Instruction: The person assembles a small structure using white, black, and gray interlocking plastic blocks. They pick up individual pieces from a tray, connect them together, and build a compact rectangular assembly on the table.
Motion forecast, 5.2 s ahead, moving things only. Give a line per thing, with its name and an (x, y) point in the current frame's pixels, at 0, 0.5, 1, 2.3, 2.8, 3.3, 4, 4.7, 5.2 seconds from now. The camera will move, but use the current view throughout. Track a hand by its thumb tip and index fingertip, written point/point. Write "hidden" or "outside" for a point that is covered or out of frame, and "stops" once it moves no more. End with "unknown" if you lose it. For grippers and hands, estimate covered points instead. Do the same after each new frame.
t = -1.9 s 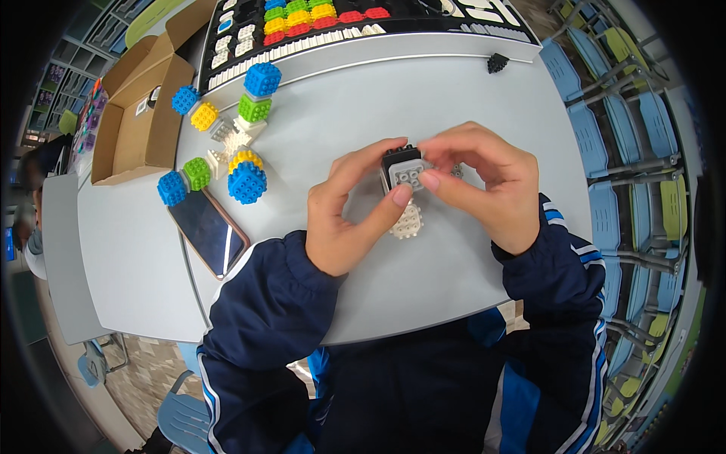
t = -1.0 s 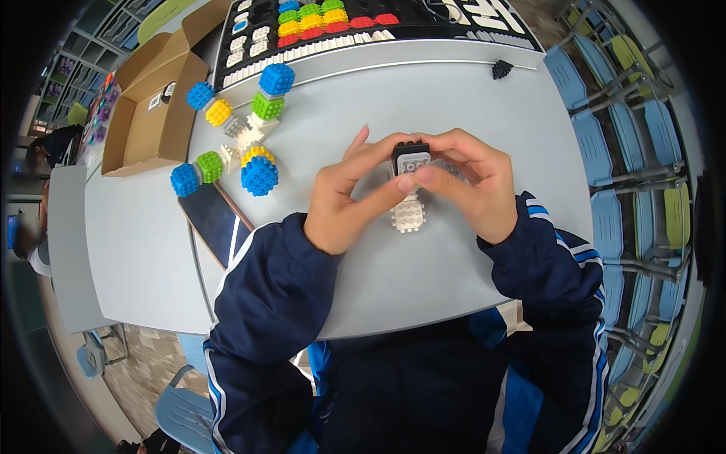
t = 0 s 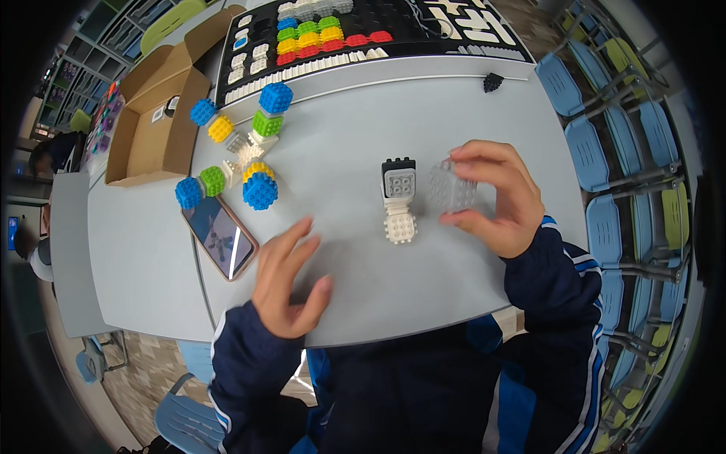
black and white block assembly: (398, 201) (396, 186) (397, 182) (391, 164) (399, 148) (380, 150) (389, 149) (396, 155) (397, 177)
gray studded block: (451, 187) (406, 202) (403, 204) (388, 132) (409, 121) (397, 126) (408, 127) (411, 130) (408, 145)
left hand: (315, 278)/(309, 237) (410, 231)/(391, 152) (408, 232)/(389, 162) (393, 148)/(380, 103) (397, 154)/(376, 113) (398, 158)/(386, 126) (403, 161)/(394, 128) (398, 168)/(376, 127) (417, 181)/(379, 167)
right hand: (445, 216)/(453, 171) (416, 216)/(409, 191) (413, 231)/(407, 159) (399, 137)/(379, 106) (407, 115)/(376, 90) (402, 145)/(387, 95) (391, 167)/(396, 95) (396, 177)/(424, 97) (380, 172)/(399, 113)

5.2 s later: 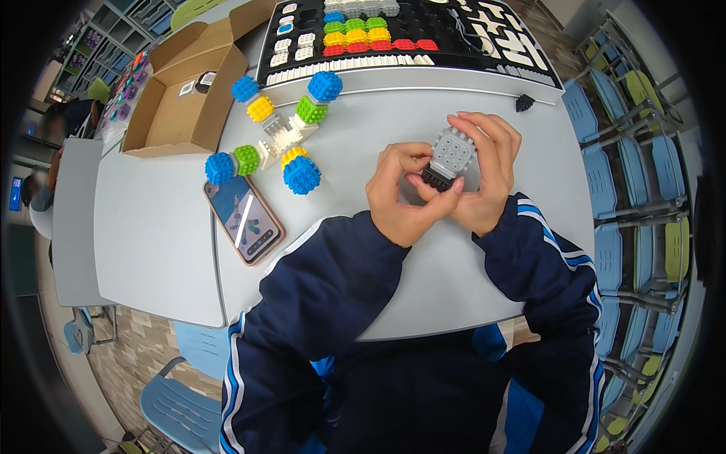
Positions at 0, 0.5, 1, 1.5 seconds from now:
black and white block assembly: (437, 179) (440, 184) (442, 162) (437, 161)
left hand: (454, 186)/(423, 168) (457, 194)/(430, 176) (442, 164)/(429, 125) (432, 151)/(419, 105)
right hand: (422, 173)/(452, 119) (428, 177)/(458, 126) (434, 192)/(493, 107) (442, 184)/(449, 156)

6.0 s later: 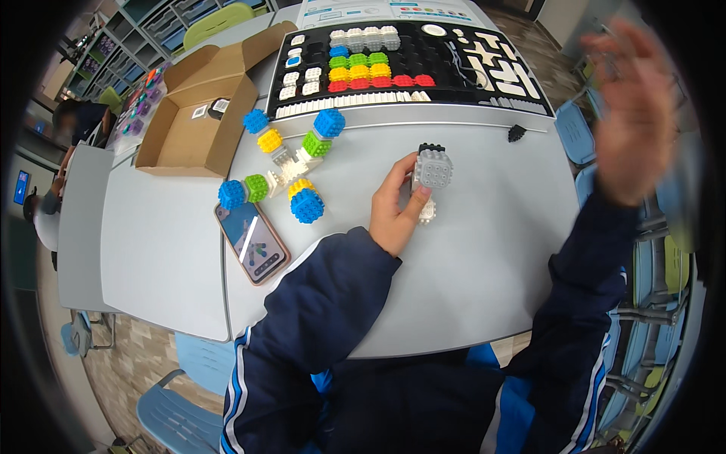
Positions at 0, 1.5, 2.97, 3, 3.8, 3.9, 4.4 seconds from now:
white cube with black face: (290, 78) (290, 78) (277, 85) (279, 82) (292, 62) (292, 65) (302, 61)
left hand: (420, 188)/(414, 158) (417, 250)/(419, 208) (270, 96)/(278, 79) (271, 95)/(279, 77) (273, 72)/(293, 47) (275, 73)/(294, 49) (283, 76)/(295, 49)
right hand: (586, 72)/(573, 32) (440, 197)/(428, 175) stops

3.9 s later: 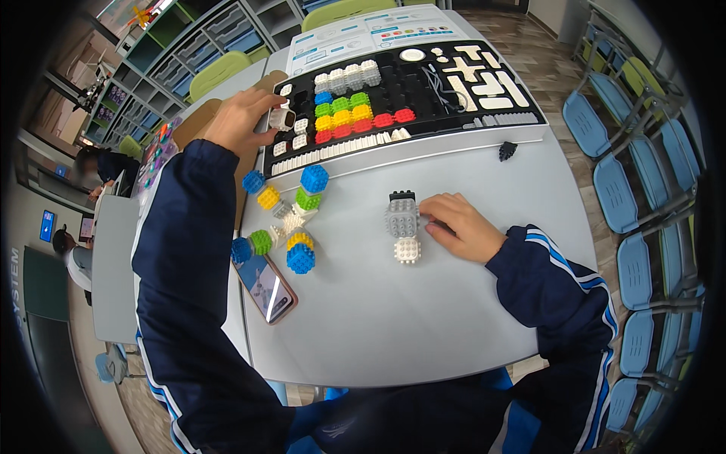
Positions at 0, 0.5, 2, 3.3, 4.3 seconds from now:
white cube with black face: (281, 119) (287, 117) (387, 202) (413, 193) (408, 191)
left hand: (268, 129)/(280, 104) (273, 134)/(278, 107) (387, 213)/(383, 192) (407, 204)/(405, 167) (409, 210)/(408, 169)
right hand: (434, 228)/(420, 215) (433, 228)/(419, 214) (431, 296)/(425, 233) (420, 205)/(417, 182) (418, 208)/(412, 182)

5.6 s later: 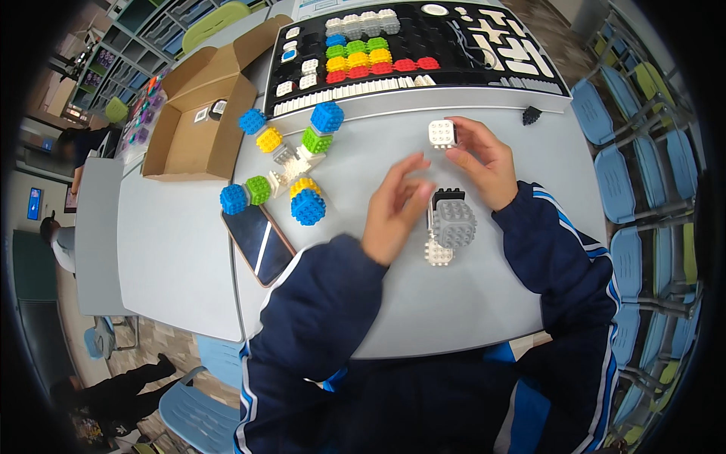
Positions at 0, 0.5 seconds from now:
left hand: (422, 192)/(419, 161) (250, 265)/(238, 244)

